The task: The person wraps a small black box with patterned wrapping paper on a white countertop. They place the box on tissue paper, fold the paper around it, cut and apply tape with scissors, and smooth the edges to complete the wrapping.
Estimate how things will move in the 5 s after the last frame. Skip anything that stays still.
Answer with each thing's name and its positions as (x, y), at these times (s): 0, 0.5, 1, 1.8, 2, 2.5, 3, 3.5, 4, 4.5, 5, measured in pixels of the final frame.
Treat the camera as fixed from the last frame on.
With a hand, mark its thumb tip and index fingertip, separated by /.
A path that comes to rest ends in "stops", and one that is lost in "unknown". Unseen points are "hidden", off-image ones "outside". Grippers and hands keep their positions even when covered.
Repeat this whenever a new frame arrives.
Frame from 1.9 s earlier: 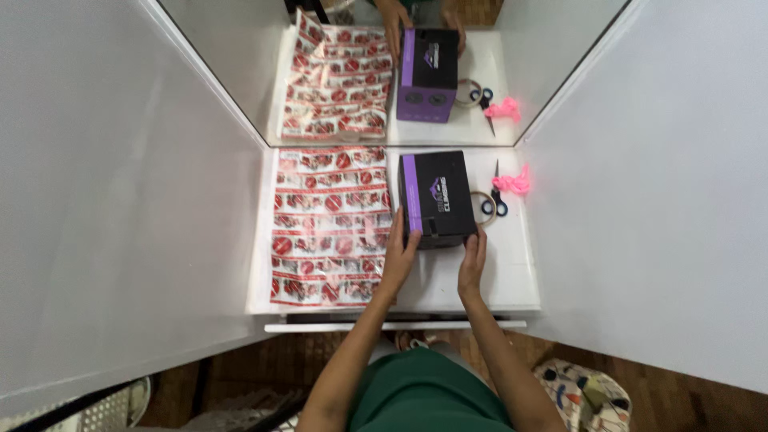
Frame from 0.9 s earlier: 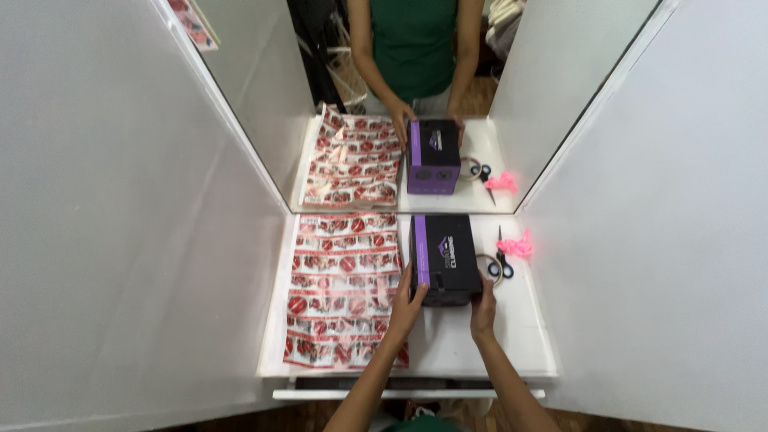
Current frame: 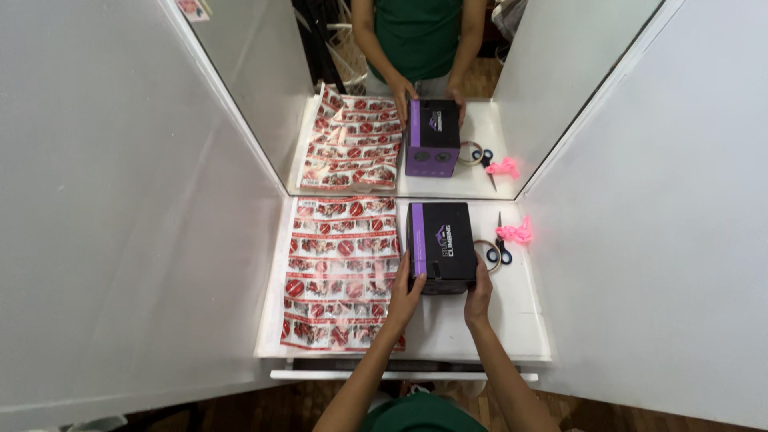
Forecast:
black and purple box: (440, 246) (438, 246) (440, 247) (435, 279) (430, 285) (418, 284) (433, 279) (494, 269) (532, 291) (519, 295) (526, 303)
red and white patterned wrapping paper: (343, 271) (343, 271) (343, 271) (343, 271) (343, 271) (343, 277) (347, 277) (374, 266) (415, 269) (398, 282) (396, 273)
left hand: (424, 273)/(406, 251) (423, 272)/(406, 251) (410, 279)/(408, 262) (401, 319)/(407, 294) (382, 313)/(390, 302) (305, 316)/(298, 300) (351, 298)/(351, 283) (424, 283)/(409, 260) (454, 316)/(447, 282) (474, 354)/(442, 301) (435, 307)/(453, 282)
right hand: (485, 264)/(473, 250) (474, 264)/(472, 249) (431, 282)/(487, 265) (410, 321)/(462, 303) (415, 316)/(481, 310) (406, 315)/(464, 302) (430, 298)/(482, 292) (491, 302)/(548, 305) (514, 323)/(574, 327) (507, 320)/(561, 325) (507, 324)/(557, 329)

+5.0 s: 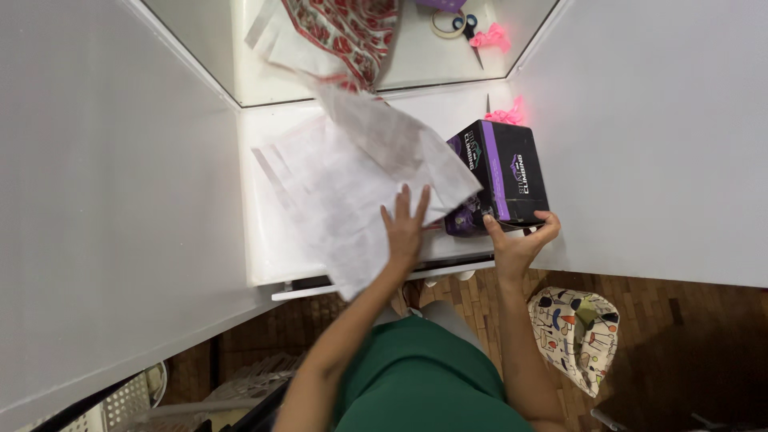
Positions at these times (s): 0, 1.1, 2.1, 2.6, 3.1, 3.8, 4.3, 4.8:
black and purple box: (502, 176) (515, 129) (209, 234) (317, 162) (299, 168) (299, 168) (353, 168) (355, 167)
red and white patterned wrapping paper: (366, 182) (363, 177) (368, 163) (381, 196) (388, 172) (378, 173) stops
left hand: (414, 214)/(429, 183) (428, 234)/(392, 197) (412, 252)/(401, 225) (389, 243)/(393, 228) (310, 230)/(307, 221) (285, 240)/(281, 225) (326, 205)/(335, 190) (333, 210)/(333, 194)
right hand: (487, 215)/(538, 211) (510, 209)/(597, 198) (321, 315)/(362, 257) (350, 215)/(394, 182) (454, 175)/(505, 150) (382, 208)/(395, 184) (428, 185)/(407, 188) (408, 183)/(402, 176)

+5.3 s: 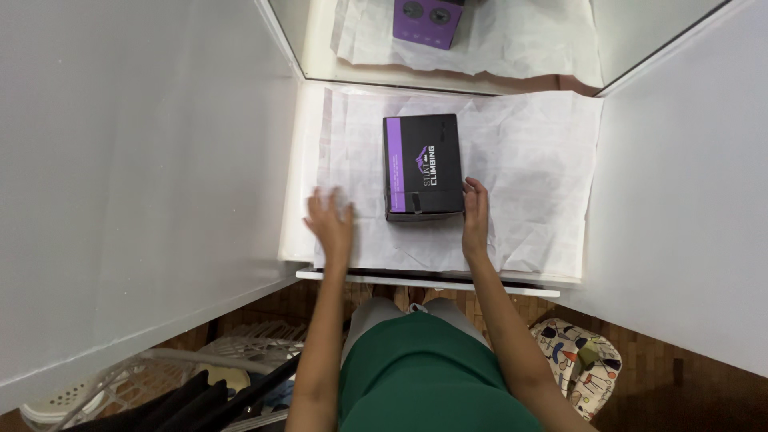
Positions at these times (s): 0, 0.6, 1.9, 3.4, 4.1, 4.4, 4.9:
black and purple box: (424, 167) (416, 161) (407, 165) (432, 161) (425, 157) (436, 157) (436, 157)
red and white patterned wrapping paper: (468, 178) (466, 175) (467, 178) (478, 176) (469, 178) (483, 184) (483, 184)
left hand: (353, 204)/(337, 187) (354, 196)/(346, 177) (374, 193)/(368, 176) (413, 187)/(417, 159) (431, 206)/(422, 178) (479, 238)/(485, 215) (567, 246)/(575, 235)
right hand: (473, 193)/(468, 178) (453, 191)/(455, 172) (404, 217)/(431, 183) (414, 211)/(428, 191) (425, 201)/(436, 191) (485, 211)/(509, 196) (563, 201)/(581, 194)

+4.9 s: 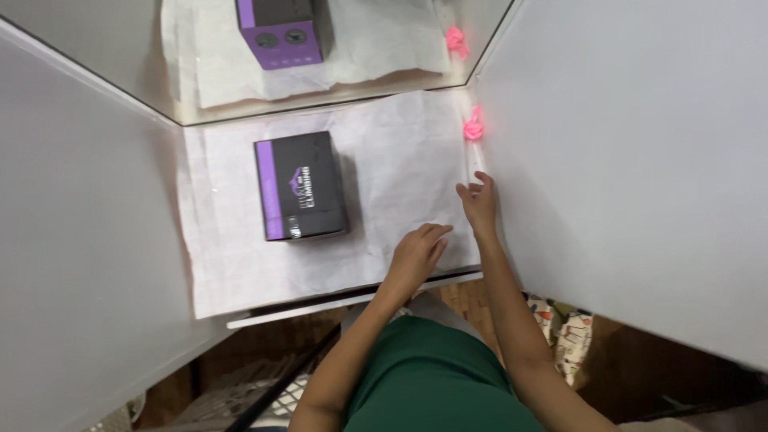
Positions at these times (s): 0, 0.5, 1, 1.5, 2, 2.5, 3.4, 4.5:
black and purple box: (301, 186) (301, 186) (301, 186) (310, 186) (309, 185) (331, 183) (335, 183) (324, 176)
red and white patterned wrapping paper: (358, 198) (356, 198) (353, 195) (359, 198) (355, 191) (355, 191) (348, 245) (284, 206)
left hand: (446, 240)/(451, 227) (463, 218)/(445, 180) (354, 212)/(355, 196) (285, 207)/(266, 191) (251, 214)/(257, 197) (297, 226)/(295, 208) (285, 224)/(284, 206) (192, 244)/(188, 224)
right hand: (458, 187)/(476, 175) (473, 177)/(443, 175) (455, 171)/(438, 164) (456, 185)/(486, 152) (354, 228)/(354, 198) (386, 201)/(381, 186) (436, 179)/(463, 157) (265, 248)/(262, 213)

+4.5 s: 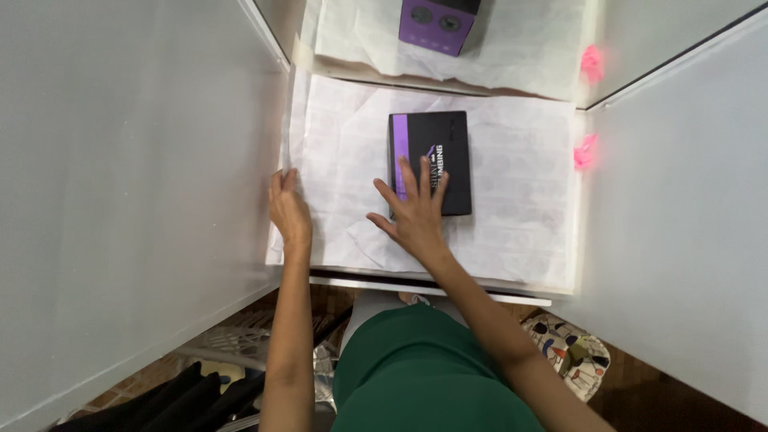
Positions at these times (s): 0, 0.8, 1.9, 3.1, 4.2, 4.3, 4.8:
black and purple box: (430, 163) (452, 168) (442, 168) (436, 162) stops
red and white patterned wrapping paper: (382, 180) (402, 182) (390, 184) stops
left hand: (289, 191)/(291, 170) (288, 194)/(285, 162) (440, 205)/(425, 152) (450, 200)/(435, 156) (458, 205)/(461, 170) stops
right hand: (368, 219)/(378, 184) (387, 213)/(407, 178) (470, 199)/(474, 157) (456, 194)/(466, 158) (462, 195)/(466, 166) (459, 203)/(465, 174) (456, 262)/(504, 229)

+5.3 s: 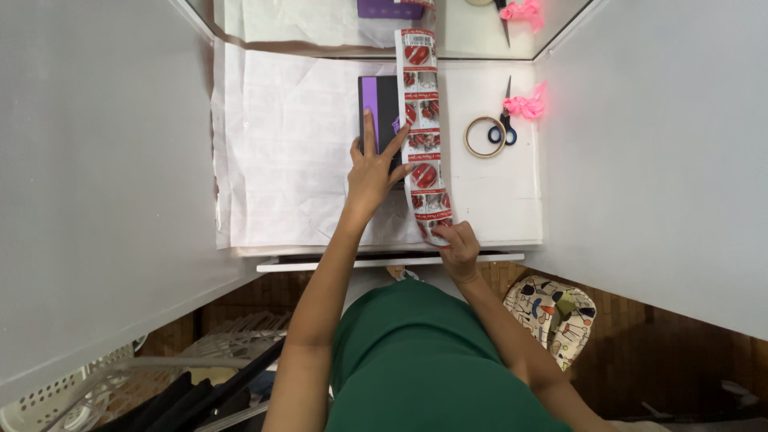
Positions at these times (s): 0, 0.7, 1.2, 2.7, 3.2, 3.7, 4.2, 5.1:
black and purple box: (389, 125) (389, 125) (400, 137) (378, 128) stops
red and white patterned wrapping paper: (335, 149) (309, 122) (323, 109) (304, 131) (325, 139) (332, 136) (323, 135) (333, 149)
roll of tape: (485, 137) (485, 137) (485, 137) (485, 137) (485, 137) (485, 137) (476, 139) (453, 179)
left hand: (412, 170)/(409, 130) (405, 161)/(398, 119) (367, 69)/(373, 58) (376, 98)/(383, 79) (395, 171)/(409, 144) (398, 169)/(416, 142) (397, 170)/(431, 140) (439, 164)/(449, 163)
right hand: (437, 236)/(438, 228) (379, 216)/(376, 198) (378, 246)/(366, 218) (481, 182)/(510, 164) (420, 192)/(428, 153) (461, 152)/(466, 136) (483, 158)/(484, 154) (475, 190)/(465, 182)

